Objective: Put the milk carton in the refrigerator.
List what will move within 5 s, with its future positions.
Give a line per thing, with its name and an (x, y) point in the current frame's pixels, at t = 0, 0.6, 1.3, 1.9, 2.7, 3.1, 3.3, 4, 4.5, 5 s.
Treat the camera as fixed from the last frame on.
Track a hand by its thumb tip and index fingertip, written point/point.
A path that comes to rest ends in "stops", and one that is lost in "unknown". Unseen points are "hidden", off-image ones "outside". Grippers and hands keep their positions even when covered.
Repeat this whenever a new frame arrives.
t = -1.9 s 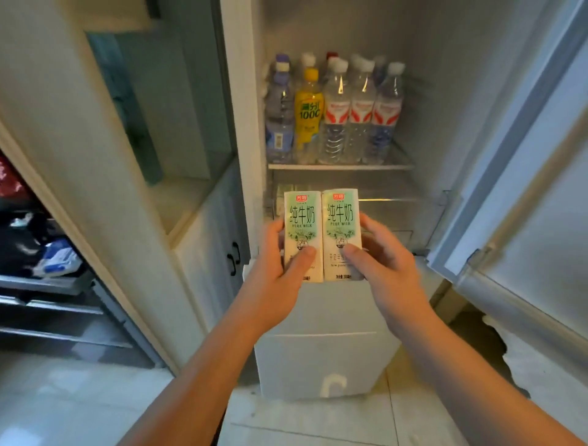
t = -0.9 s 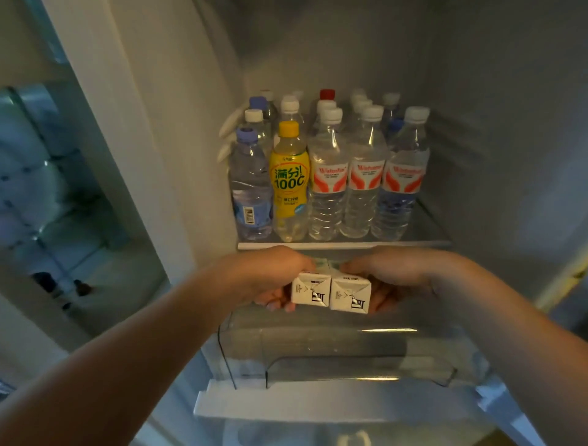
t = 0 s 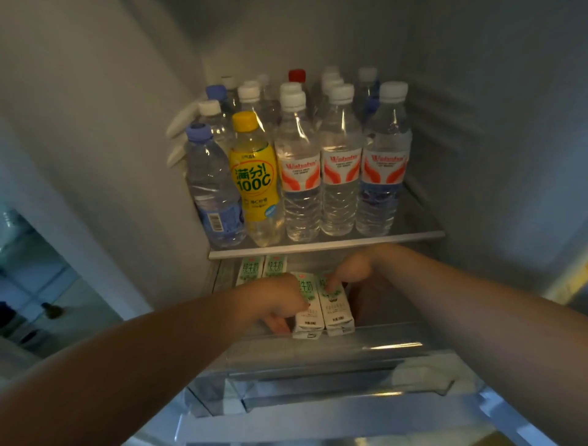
white and green milk carton: (308, 307) (302, 301) (300, 282) (299, 289) (299, 289) (299, 289) (299, 289) (299, 289) hidden hidden
white and green milk carton: (336, 306) (327, 299) (324, 279) (326, 288) (326, 288) (326, 288) (326, 288) (326, 288) hidden hidden
left hand: (307, 305)/(298, 304) (295, 335)/(299, 278) (298, 302)/(290, 262) (289, 291)/(284, 282) outside unknown
right hand: (330, 294)/(332, 298) (328, 299)/(333, 313) (328, 284)/(325, 286) (306, 291)/(303, 267) outside outside unknown

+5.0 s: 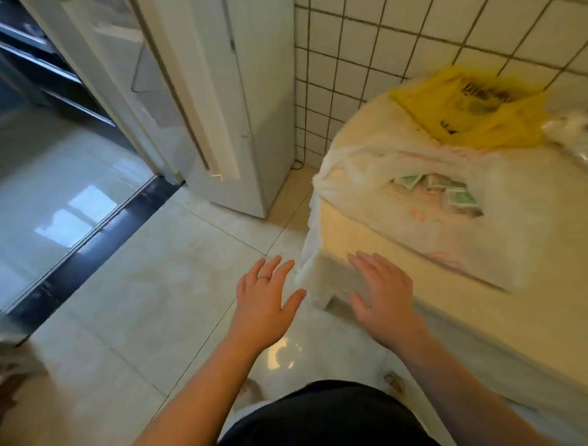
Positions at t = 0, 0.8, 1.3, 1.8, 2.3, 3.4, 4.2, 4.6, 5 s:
white and green milk carton: (408, 182) (408, 182) (408, 182) (408, 182) (408, 182) (413, 177) (419, 174) (408, 246) (355, 305)
white and green milk carton: (441, 183) (441, 183) (441, 183) (441, 183) (441, 183) (440, 182) (500, 173) (513, 252) (428, 301)
white plastic bag with red print: (436, 211) (436, 211) (436, 211) (418, 215) (427, 207) (434, 196) stops
left hand: (302, 287)/(291, 256) (473, 248)/(457, 226) (415, 182)/(412, 164) (414, 169)/(412, 157) (412, 135)/(408, 138) (418, 181)/(411, 161) (415, 168)/(404, 154) (414, 222)/(425, 226) (364, 286)/(377, 290)
right hand: (348, 292)/(349, 260) (533, 254)/(525, 227) (464, 196)/(464, 176) (455, 179)/(453, 168) (479, 162)/(479, 159) (446, 182)/(442, 174) (515, 166)/(508, 165) (529, 221)/(487, 222) (426, 273)/(401, 282)

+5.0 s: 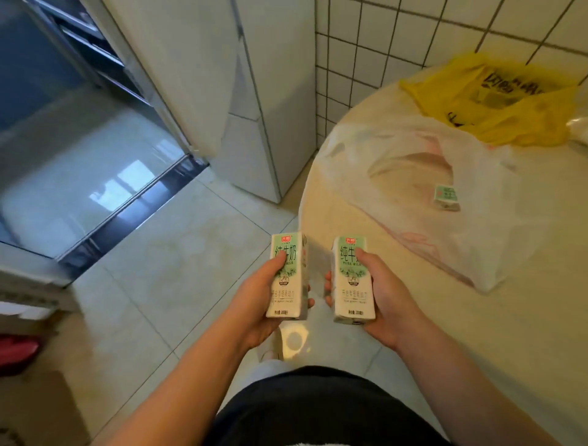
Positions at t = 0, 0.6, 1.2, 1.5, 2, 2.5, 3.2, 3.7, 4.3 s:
white and green milk carton: (288, 276) (83, 292) (13, 221) (12, 152) (49, 64) outside outside outside outside
white and green milk carton: (353, 280) (97, 273) (14, 206) (12, 132) (46, 49) outside outside outside outside
left hand: (288, 256)/(304, 263) (44, 276)/(65, 279) outside outside (20, 47)/(28, 50) outside outside outside outside
right hand: (353, 252)/(333, 260) (81, 263)/(76, 264) outside/(9, 186) (5, 123)/(5, 112) (39, 41)/(38, 30) outside outside outside outside

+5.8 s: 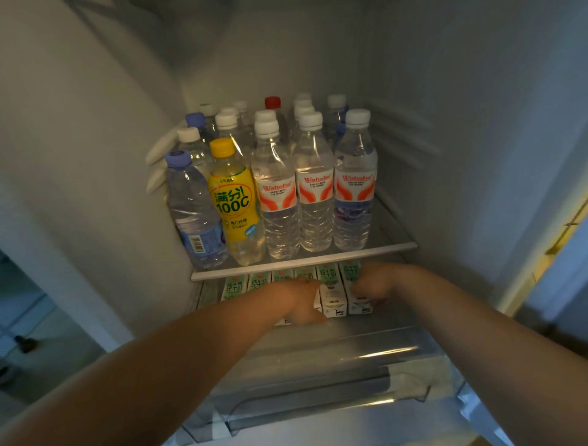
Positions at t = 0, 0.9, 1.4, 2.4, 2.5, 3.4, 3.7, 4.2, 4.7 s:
left hand: (326, 316)/(317, 276) outside/(152, 412) outside unknown
right hand: (354, 292)/(350, 288) (241, 427)/(241, 347) outside unknown

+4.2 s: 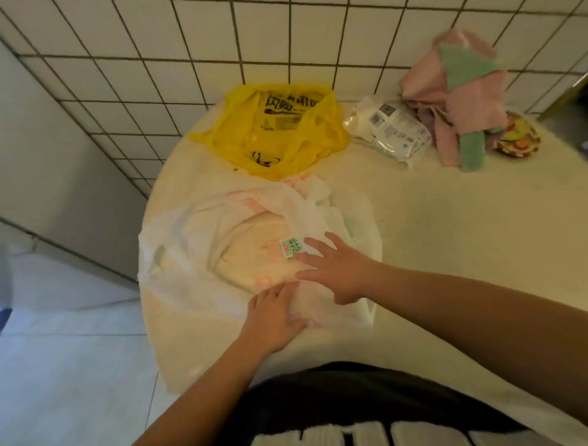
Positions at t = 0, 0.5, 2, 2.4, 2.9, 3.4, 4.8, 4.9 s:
white and green milk carton: (293, 247) (293, 247) (293, 247) (293, 247) (293, 247) (293, 247) (301, 240) (299, 234)
white plastic bag with red print: (262, 253) (277, 274) (306, 275) (310, 264) (306, 259) (301, 241) stops
left hand: (308, 314)/(295, 279) (348, 314)/(341, 295) (298, 233)/(307, 227) (309, 184)/(316, 182) (301, 178)/(309, 179) (319, 184)/(321, 178) (300, 253)/(291, 236) (297, 250)/(284, 236)
right hand: (336, 289)/(297, 270) (370, 255)/(356, 253) (372, 238)/(359, 222) (379, 216)/(367, 202) (372, 208)/(366, 196) (366, 237)/(358, 201) (342, 249)/(328, 232) (348, 247)/(333, 225)

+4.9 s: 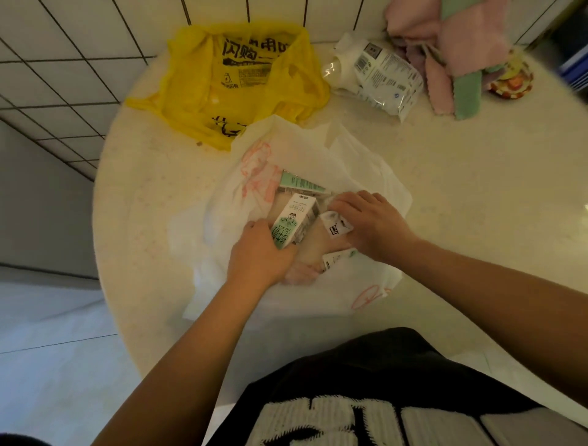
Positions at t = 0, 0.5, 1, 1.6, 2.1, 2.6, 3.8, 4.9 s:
white and green milk carton: (293, 221) (275, 285) outside outside hidden hidden hidden hidden
white and green milk carton: (337, 221) (368, 232) (377, 375) outside outside outside outside outside
left hand: (293, 241)/(276, 225) (275, 309)/(253, 292) outside unknown
right hand: (351, 229)/(332, 206) (414, 264)/(421, 246) outside/(368, 431) outside unknown

